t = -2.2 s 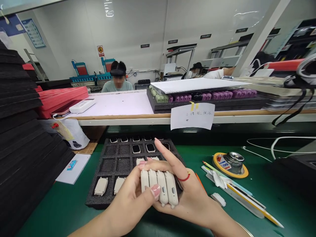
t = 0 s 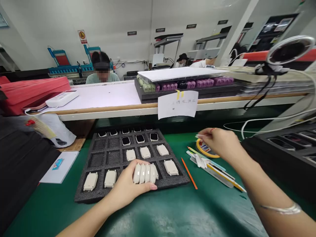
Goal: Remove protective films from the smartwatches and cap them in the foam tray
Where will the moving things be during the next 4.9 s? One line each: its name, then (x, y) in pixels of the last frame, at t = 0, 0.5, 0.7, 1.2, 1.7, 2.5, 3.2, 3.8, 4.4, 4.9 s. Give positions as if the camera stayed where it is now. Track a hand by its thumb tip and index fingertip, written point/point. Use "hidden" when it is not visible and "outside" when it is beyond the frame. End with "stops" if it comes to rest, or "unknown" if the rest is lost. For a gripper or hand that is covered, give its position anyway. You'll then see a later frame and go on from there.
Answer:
cream smartwatch: (153, 174) hidden hidden hidden (151, 175) (155, 174) (151, 179) (160, 180) (143, 168) (145, 178)
cream smartwatch: (148, 174) (142, 180) (142, 179) (143, 181) (146, 174) (147, 172) (146, 180) (154, 183) (137, 174) (134, 178)
cream smartwatch: (142, 174) hidden hidden hidden (141, 175) (139, 174) (138, 183) (146, 185) (131, 174) (128, 175)
cream smartwatch: (137, 174) (137, 175) (137, 175) (138, 176) (135, 176) (131, 178) (131, 185) (139, 189) (125, 172) (122, 171)
small white wipe: (200, 136) (142, 174) (141, 173) (142, 175) (164, 159) (196, 169) stops
clear protective film: hidden hidden hidden hidden hidden hidden hidden hidden (146, 167) (163, 136)
left hand: (157, 187)/(148, 167) (156, 185)/(148, 171) (156, 186)/(148, 171) (153, 187)/(147, 172) (156, 188)/(146, 167) (161, 186)/(132, 145) (164, 195)/(148, 158) (155, 197)/(151, 157) (138, 158)/(151, 160) (133, 169)/(148, 160)
right hand: (194, 135)/(196, 140) (145, 172)/(143, 177) (145, 172)/(143, 177) (146, 174)/(145, 180) (169, 156)/(168, 156) (143, 175)/(141, 136) (142, 213)/(140, 152) (139, 207)/(142, 138) (146, 179)/(147, 171) (175, 155)/(180, 150)

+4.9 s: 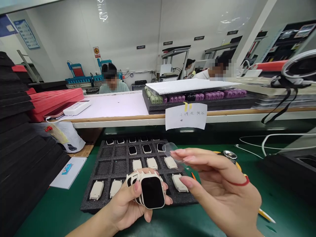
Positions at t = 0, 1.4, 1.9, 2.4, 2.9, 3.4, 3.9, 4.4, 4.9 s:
cream smartwatch: (153, 192) (128, 162) (124, 165) (120, 167) stops
cream smartwatch: (141, 190) (100, 157) (111, 161) (142, 182) (143, 187) (143, 189) (144, 183) (117, 152) (121, 152)
cream smartwatch: (135, 186) (99, 167) (104, 171) (132, 186) (131, 190) (133, 193) (131, 190) (141, 196) (133, 181)
cream smartwatch: (130, 182) (99, 171) (103, 175) (130, 188) (128, 192) (130, 195) (132, 197) (133, 199) (127, 188)
clear protective film: hidden (101, 155) (112, 159) (143, 182) (162, 169) (145, 190) hidden hidden hidden
clear protective film: hidden hidden hidden hidden hidden hidden hidden (144, 195) (136, 181)
left hand: (140, 181)/(156, 173) (99, 148)/(105, 145) (97, 145)/(110, 145) (137, 160)/(146, 176) (137, 162)/(150, 177) (138, 166)/(146, 181) (136, 164)/(147, 172) (144, 177)/(151, 189) (127, 161)/(140, 175)
right hand: (183, 171)/(188, 167) (126, 171)/(124, 159) (135, 165)/(134, 151) (149, 176)/(150, 181) (172, 180)/(168, 178) (144, 204)/(138, 178) (146, 192)/(139, 166) (118, 153)/(116, 147) (136, 197)/(140, 187)

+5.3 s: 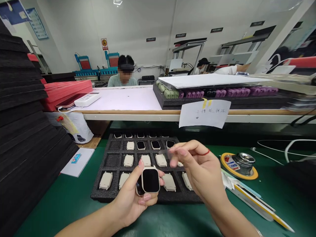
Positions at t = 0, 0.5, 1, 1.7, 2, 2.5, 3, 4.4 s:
cream smartwatch: (151, 180) (150, 181) (153, 184) (119, 153) (111, 160) stops
cream smartwatch: (140, 186) (139, 185) (143, 185) (153, 204) (150, 202) (147, 173) (150, 180) (142, 150)
clear protective film: (169, 157) (154, 175) hidden hidden hidden hidden hidden hidden
clear protective film: hidden hidden hidden (155, 202) (151, 201) (148, 172) (170, 141) hidden
left hand: (144, 158)/(161, 176) (144, 160)/(157, 178) (146, 163)/(155, 179) (158, 173)/(165, 200) (150, 162)/(166, 206) (142, 153)/(152, 169) (142, 156)/(162, 171) (149, 159)/(153, 169)
right hand: (175, 149)/(175, 155) (167, 180)/(160, 181) (146, 195)/(144, 167) (117, 159)/(118, 151) (116, 148)/(114, 141) (148, 180)/(152, 180) (181, 156)/(184, 151) (140, 156)/(137, 144)

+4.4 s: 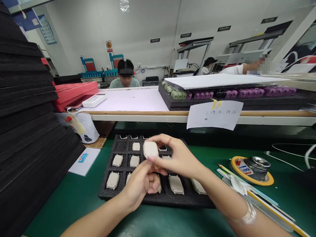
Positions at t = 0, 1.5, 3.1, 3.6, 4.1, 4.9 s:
cream smartwatch: (151, 150) (123, 146) stops
cream smartwatch: hidden (161, 143) hidden (171, 160) (181, 178) (173, 188)
cream smartwatch: (162, 147) (161, 148) hidden (165, 160) (173, 178) (164, 186)
cream smartwatch: (178, 146) (178, 146) hidden (160, 160) (166, 177) (156, 186)
cream smartwatch: hidden hidden hidden (154, 160) (160, 177) (149, 187)
left hand: (157, 159)/(161, 170) (174, 194)/(174, 197) (174, 194)/(175, 197) (149, 152)/(167, 156) (157, 164)/(172, 164) (183, 205)/(174, 174)
right hand: (148, 157)/(145, 144) (160, 146)/(159, 141) (166, 129)/(166, 127) (157, 172)/(155, 153) (158, 197)/(167, 139) (173, 233)/(170, 145)

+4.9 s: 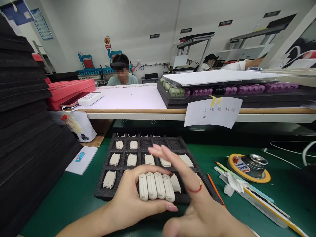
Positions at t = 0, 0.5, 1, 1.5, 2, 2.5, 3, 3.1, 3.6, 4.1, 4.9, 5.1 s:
cream smartwatch: (168, 188) (176, 187) (178, 186) (173, 189) (167, 184) (172, 193) (171, 185) (165, 187) (163, 182) (162, 186) (159, 186) (160, 179)
cream smartwatch: (160, 186) (167, 186) (169, 184) (164, 183) (158, 184) (162, 193) (162, 182) (155, 179) (151, 183) (149, 186) (144, 187) (148, 184)
cream smartwatch: (152, 186) (158, 186) (160, 183) (155, 183) (150, 184) (154, 194) (154, 179) (149, 176) (145, 182) (142, 180) (139, 182) (141, 179)
cream smartwatch: (143, 187) (150, 186) (151, 181) (147, 183) (141, 184) (145, 196) (147, 178) (142, 174) (140, 177) (137, 176) stops
clear protective film: hidden hidden hidden hidden hidden hidden hidden hidden (181, 160) (167, 183) hidden hidden
left hand: (177, 206)/(170, 174) (170, 207)/(154, 148) (158, 183)/(166, 170) (167, 186)/(164, 165) (174, 201)/(167, 171) (170, 198)/(172, 178) (174, 210)/(155, 153) (166, 180)/(162, 164) (153, 171)/(164, 170) (148, 173)/(160, 173) (144, 167)/(161, 173) (151, 166)/(158, 165)
right hand: (165, 236)/(164, 145) (148, 208)/(161, 139) (152, 198)/(164, 140) (150, 194)/(162, 145) (152, 228)/(160, 153) (175, 173)/(147, 147) (149, 191)/(160, 139) (153, 187)/(149, 147) (185, 160)/(187, 167) (182, 191)/(174, 190) (159, 198)/(156, 169) (162, 183)/(155, 159)

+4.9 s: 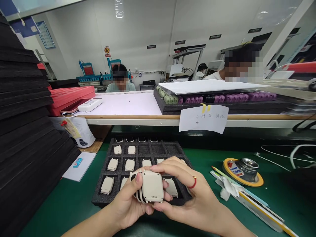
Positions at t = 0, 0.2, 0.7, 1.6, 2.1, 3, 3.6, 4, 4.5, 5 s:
cream smartwatch: (153, 187) (154, 180) (173, 149) stops
cream smartwatch: (140, 190) (144, 186) (147, 175) (150, 185) (149, 185) (152, 184) (155, 146) (157, 149) stops
cream smartwatch: (135, 184) (138, 182) (140, 182) (139, 187) (138, 188) (140, 184) (138, 180) (147, 183) (148, 185) (148, 187)
cream smartwatch: (132, 179) (134, 178) (135, 186) (135, 190) (134, 190) (135, 189) (136, 190) (137, 189) (137, 191) (137, 192)
clear protective film: hidden hidden (148, 174) (163, 169) (153, 181) hidden hidden hidden hidden hidden
clear protective film: hidden hidden hidden hidden hidden hidden (139, 178) (148, 183) (169, 156) (152, 187)
left hand: (140, 170)/(157, 177) (147, 170)/(154, 169) (144, 163)/(152, 165) (143, 165)/(158, 176) (141, 164)/(157, 175) (142, 164)/(149, 176) (141, 165)/(146, 174) (141, 160)/(154, 178) (143, 162)/(160, 180) (142, 163)/(156, 183)
right hand: (155, 201)/(151, 172) (157, 186)/(151, 163) (174, 145)/(169, 141) (172, 162)/(172, 168) (170, 185)/(161, 185) (150, 199)/(146, 168) (156, 148)/(154, 142) (150, 204)/(153, 185) (178, 158)/(177, 158) (167, 190)/(156, 190)

